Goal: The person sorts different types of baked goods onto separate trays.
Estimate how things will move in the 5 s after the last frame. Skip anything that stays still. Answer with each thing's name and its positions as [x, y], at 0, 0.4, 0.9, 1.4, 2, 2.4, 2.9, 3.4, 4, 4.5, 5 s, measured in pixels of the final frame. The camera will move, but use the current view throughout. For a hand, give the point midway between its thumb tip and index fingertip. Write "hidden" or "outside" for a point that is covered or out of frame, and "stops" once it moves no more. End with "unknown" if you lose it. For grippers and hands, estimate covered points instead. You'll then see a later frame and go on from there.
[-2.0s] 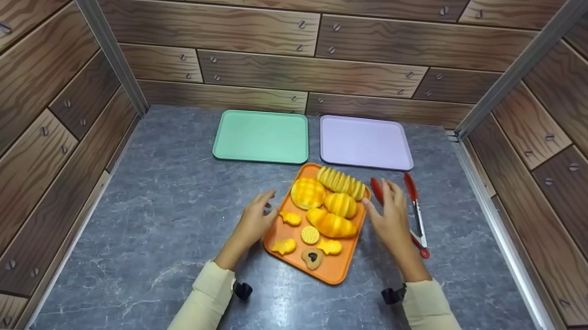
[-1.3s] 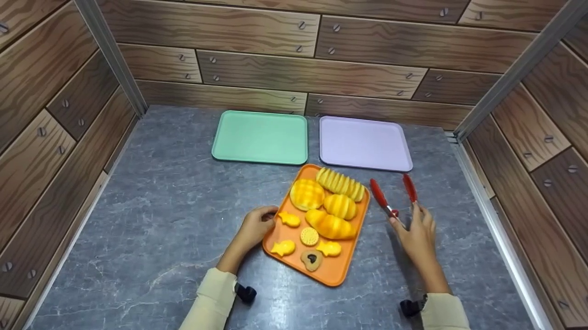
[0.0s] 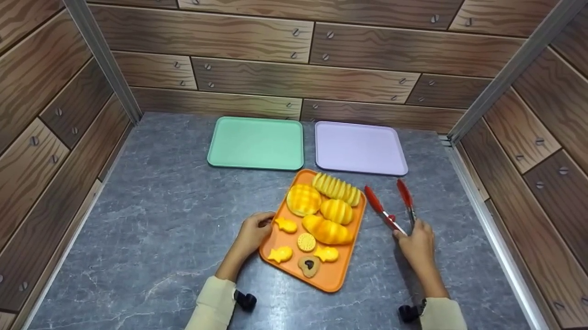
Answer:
red-tipped metal tongs: [401, 217] [400, 218] [402, 216] [396, 213] [387, 212] [385, 211] [381, 211] [381, 211] [380, 211] [386, 206] [395, 195]
long ridged bread loaf: [337, 189] [337, 189] [337, 189] [337, 189] [337, 189] [337, 189] [337, 189] [337, 189] [337, 188] [346, 179] [359, 167]
right hand: [411, 229] [409, 228] [411, 227] [407, 222] [399, 220] [398, 218] [394, 216] [393, 218] [393, 219] [400, 217] [408, 209]

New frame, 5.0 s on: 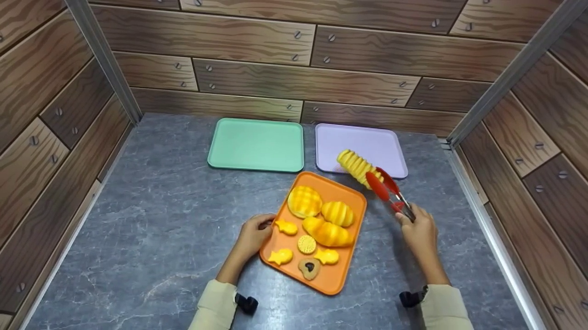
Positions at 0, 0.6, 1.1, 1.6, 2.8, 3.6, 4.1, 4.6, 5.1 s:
red-tipped metal tongs: [395, 198] [408, 187] [410, 183] [407, 184] [400, 175] [404, 180] [400, 188] [394, 208] [387, 221]
long ridged bread loaf: [360, 170] [381, 154] [389, 150] stops
right hand: [408, 212] [415, 203] [415, 198] [413, 199] [406, 191] [412, 195] [411, 204] [405, 220] [402, 230]

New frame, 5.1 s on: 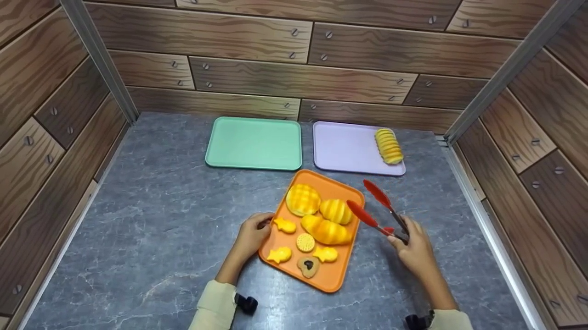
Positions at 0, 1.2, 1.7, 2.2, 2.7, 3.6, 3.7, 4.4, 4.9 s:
red-tipped metal tongs: [385, 218] [374, 222] [374, 222] [376, 221] [381, 215] [392, 194] [394, 192] [392, 183] [390, 178]
small striped oval bun: [336, 212] [336, 212] [337, 210] [339, 208] [344, 197] [363, 174] [366, 171] [372, 162] [373, 159]
right hand: [400, 227] [389, 228] [390, 229] [393, 228] [397, 222] [406, 207] [407, 205] [403, 200] [400, 196]

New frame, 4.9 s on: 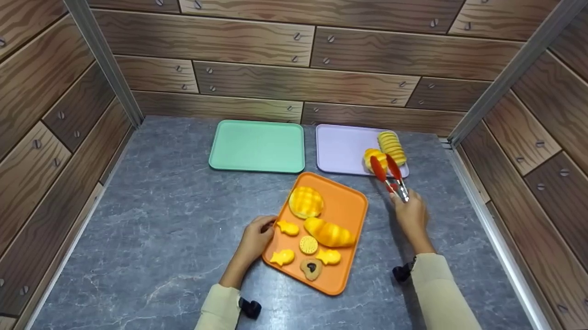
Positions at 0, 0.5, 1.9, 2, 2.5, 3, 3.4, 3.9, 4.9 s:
red-tipped metal tongs: [393, 181] [392, 180] [396, 188] [395, 189] [381, 201] [363, 210] [348, 215] [339, 214] [335, 211]
right hand: [403, 198] [402, 196] [406, 203] [406, 204] [394, 213] [379, 219] [365, 220] [355, 218] [352, 215]

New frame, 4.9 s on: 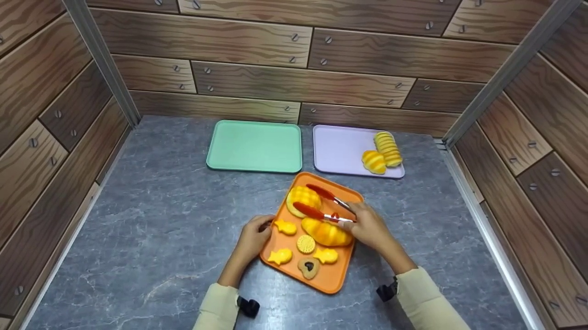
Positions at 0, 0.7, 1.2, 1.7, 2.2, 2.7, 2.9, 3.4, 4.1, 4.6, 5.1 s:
red-tipped metal tongs: [333, 210] [340, 202] [349, 188] [361, 180] [364, 168] [368, 158] [369, 155] [374, 151] [377, 154] [379, 159] [371, 180]
round checkered bun: [304, 201] [311, 188] [323, 173] [340, 165] [345, 153] [352, 142] [354, 139] [362, 134] [359, 141] stops
right hand: [349, 215] [356, 207] [364, 199] [375, 193] [376, 182] [380, 172] [380, 169] [384, 165] [385, 166] [389, 170] [385, 192]

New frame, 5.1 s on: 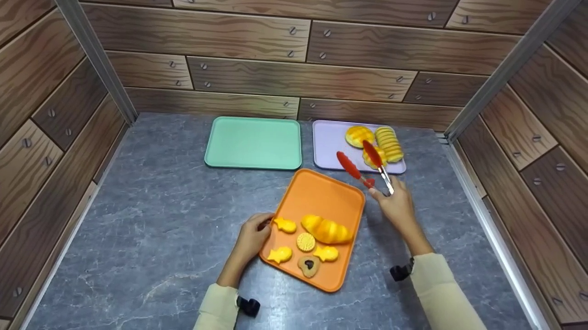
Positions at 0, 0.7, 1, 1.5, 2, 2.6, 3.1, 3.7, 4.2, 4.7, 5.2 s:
red-tipped metal tongs: [372, 176] [378, 206] [379, 220] [374, 237] [369, 243] [367, 242] [367, 239] [374, 224] [380, 206] [381, 195] [373, 183]
golden croissant: [326, 230] [326, 230] [326, 230] [326, 230] [326, 230] [327, 229] [326, 224] [338, 202] [355, 178] [362, 168] [358, 160]
right hand: [386, 188] [393, 215] [395, 228] [392, 242] [386, 247] [386, 247] [384, 243] [390, 232] [395, 219] [391, 209] [384, 199]

